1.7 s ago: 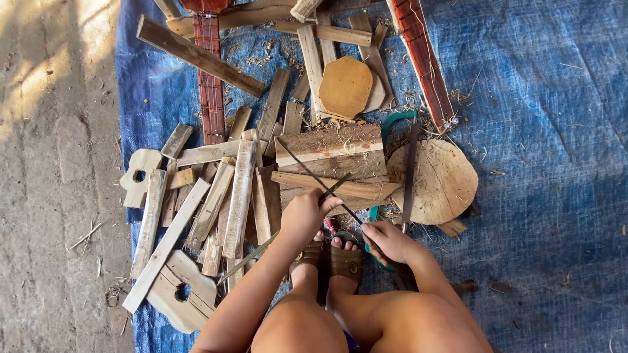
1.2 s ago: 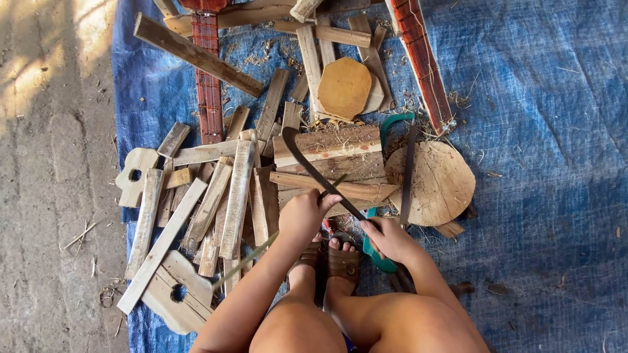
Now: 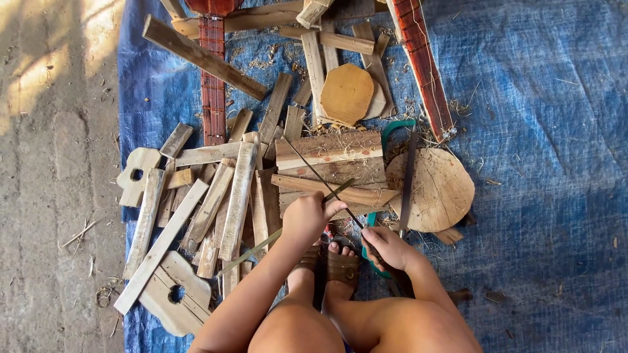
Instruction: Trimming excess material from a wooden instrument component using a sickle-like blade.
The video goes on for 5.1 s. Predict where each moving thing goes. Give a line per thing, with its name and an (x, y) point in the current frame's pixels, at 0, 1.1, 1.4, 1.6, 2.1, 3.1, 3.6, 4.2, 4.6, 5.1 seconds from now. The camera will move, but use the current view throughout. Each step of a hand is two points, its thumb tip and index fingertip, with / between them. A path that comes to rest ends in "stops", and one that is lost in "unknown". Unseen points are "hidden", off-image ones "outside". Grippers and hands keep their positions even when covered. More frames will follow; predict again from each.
long-handled curved sickle blade: (343, 204) (357, 195) (342, 205) (344, 206) (340, 209) (342, 205) (350, 201) (345, 209) (350, 204) (394, 179)
left hand: (346, 203)/(321, 213) (326, 197)/(326, 198) (330, 209)/(332, 204) (342, 222)/(330, 216) (341, 218)/(325, 218) (345, 210)/(329, 211) (334, 201)/(321, 213) (337, 209)/(327, 213) (337, 204)/(327, 215) (328, 199)/(322, 217)
right hand: (366, 227)/(364, 251) (372, 218)/(370, 237) (368, 226)/(373, 225) (368, 225)/(374, 230) (370, 230)/(371, 238) (368, 226)/(371, 236) (367, 219)/(382, 220) (366, 226)/(373, 225) (369, 223)/(382, 221) (397, 203)/(404, 222)

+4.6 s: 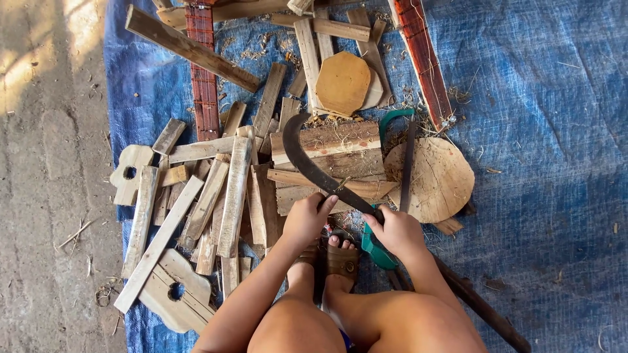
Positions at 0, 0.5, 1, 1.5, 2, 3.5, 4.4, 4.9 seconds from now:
long-handled curved sickle blade: (348, 197) (393, 171) (358, 186) (338, 199) stops
left hand: (335, 199)/(325, 209) (326, 194)/(320, 212) (325, 198)/(324, 195) (331, 212)/(326, 210) (336, 211)/(324, 219) (336, 210)/(326, 216) (331, 202)/(324, 217) (339, 208)/(329, 219)
right hand: (367, 217)/(381, 214) (397, 196)/(403, 214) (375, 213)/(376, 234) (363, 220)/(368, 219) (360, 223)/(365, 232) (361, 226)/(361, 225) (358, 219)/(371, 218) (359, 225)/(361, 227)

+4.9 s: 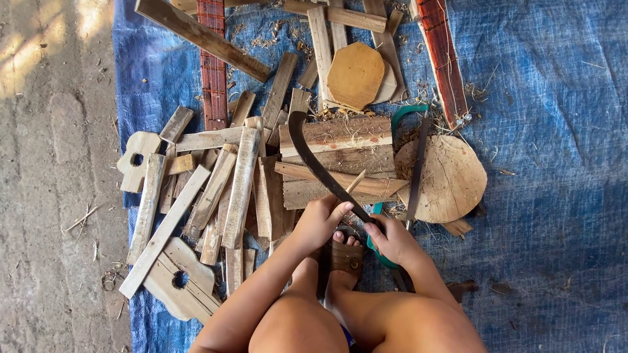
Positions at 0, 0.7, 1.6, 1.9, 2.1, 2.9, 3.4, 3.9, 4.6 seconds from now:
long-handled curved sickle blade: (346, 198) (344, 200) (350, 200) (351, 198) (356, 198) (349, 202) (359, 193) (347, 201) (342, 205)
left hand: (350, 205)/(339, 215) (346, 204)/(339, 215) (345, 201)/(337, 218) (347, 199)/(339, 216) (347, 198)/(339, 215) (334, 200)/(331, 197) (337, 216)/(344, 194) (339, 211)/(346, 209) (339, 212)/(330, 216)
right hand: (369, 223)/(370, 224) (369, 223)/(370, 227) (372, 219)/(381, 217) (373, 218)/(384, 219) (376, 215)/(389, 215) (374, 218)/(378, 223) (377, 215)/(383, 215) (370, 221)/(374, 226) (365, 223)/(372, 222)

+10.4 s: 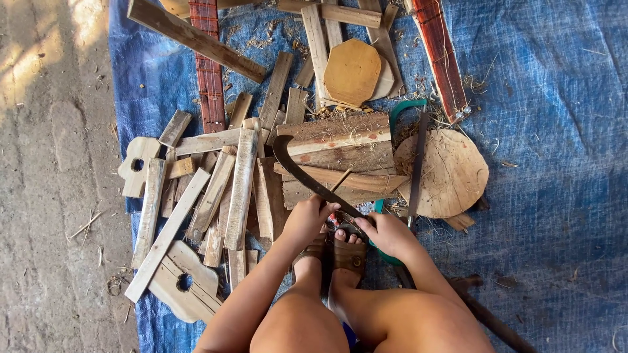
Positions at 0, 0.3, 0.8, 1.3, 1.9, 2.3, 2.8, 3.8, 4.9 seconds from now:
long-handled curved sickle blade: (342, 205) (342, 206) (345, 205) (342, 205) (340, 206) (348, 197) (358, 188) (366, 190) (361, 187)
thin bamboo strip: (325, 199) (324, 199) (322, 198) (321, 200) (324, 201) (320, 197) (327, 194) (329, 196) (345, 205)
left hand: (338, 205)/(323, 212) (339, 205)/(324, 211) (337, 204)/(323, 213) (340, 206)/(321, 215) (343, 209)/(322, 217) (335, 199)/(319, 214) (327, 195)/(329, 194) (328, 200)/(332, 191) (344, 213)/(348, 203)
right hand: (359, 217)/(368, 223) (360, 221)/(368, 224) (357, 217)/(372, 215) (359, 218)/(370, 218) (360, 217)/(367, 238) (357, 216)/(376, 212) (373, 211)/(372, 217) (375, 211)/(389, 218) (360, 196)/(357, 196)

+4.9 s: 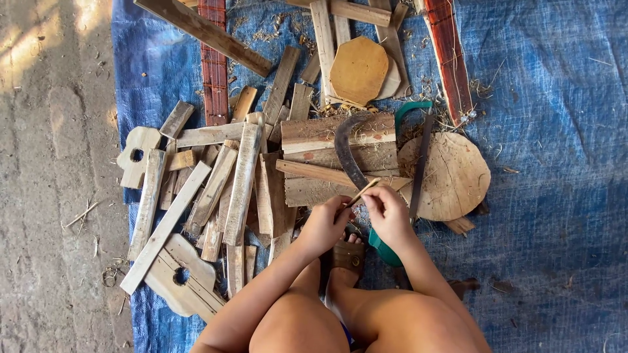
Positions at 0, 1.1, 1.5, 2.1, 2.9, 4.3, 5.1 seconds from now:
long-handled curved sickle blade: (365, 188) (365, 188) (365, 188) (370, 193) (349, 203) (342, 207) (339, 209)
thin bamboo strip: (348, 204) (350, 204) (352, 204) (340, 198) (336, 198) (338, 201) (334, 205)
left hand: (347, 212)/(351, 202) (348, 211)/(353, 204) (349, 211)/(355, 211) (336, 203)/(344, 204) (334, 203)/(339, 198) (352, 219)/(336, 219) (345, 212)/(330, 220)
right hand: (364, 196)/(362, 195) (371, 193)/(370, 185) (386, 185)/(382, 184) (371, 211)/(382, 213) (369, 224)/(367, 241) (368, 228)/(366, 227) (364, 224)/(367, 221)

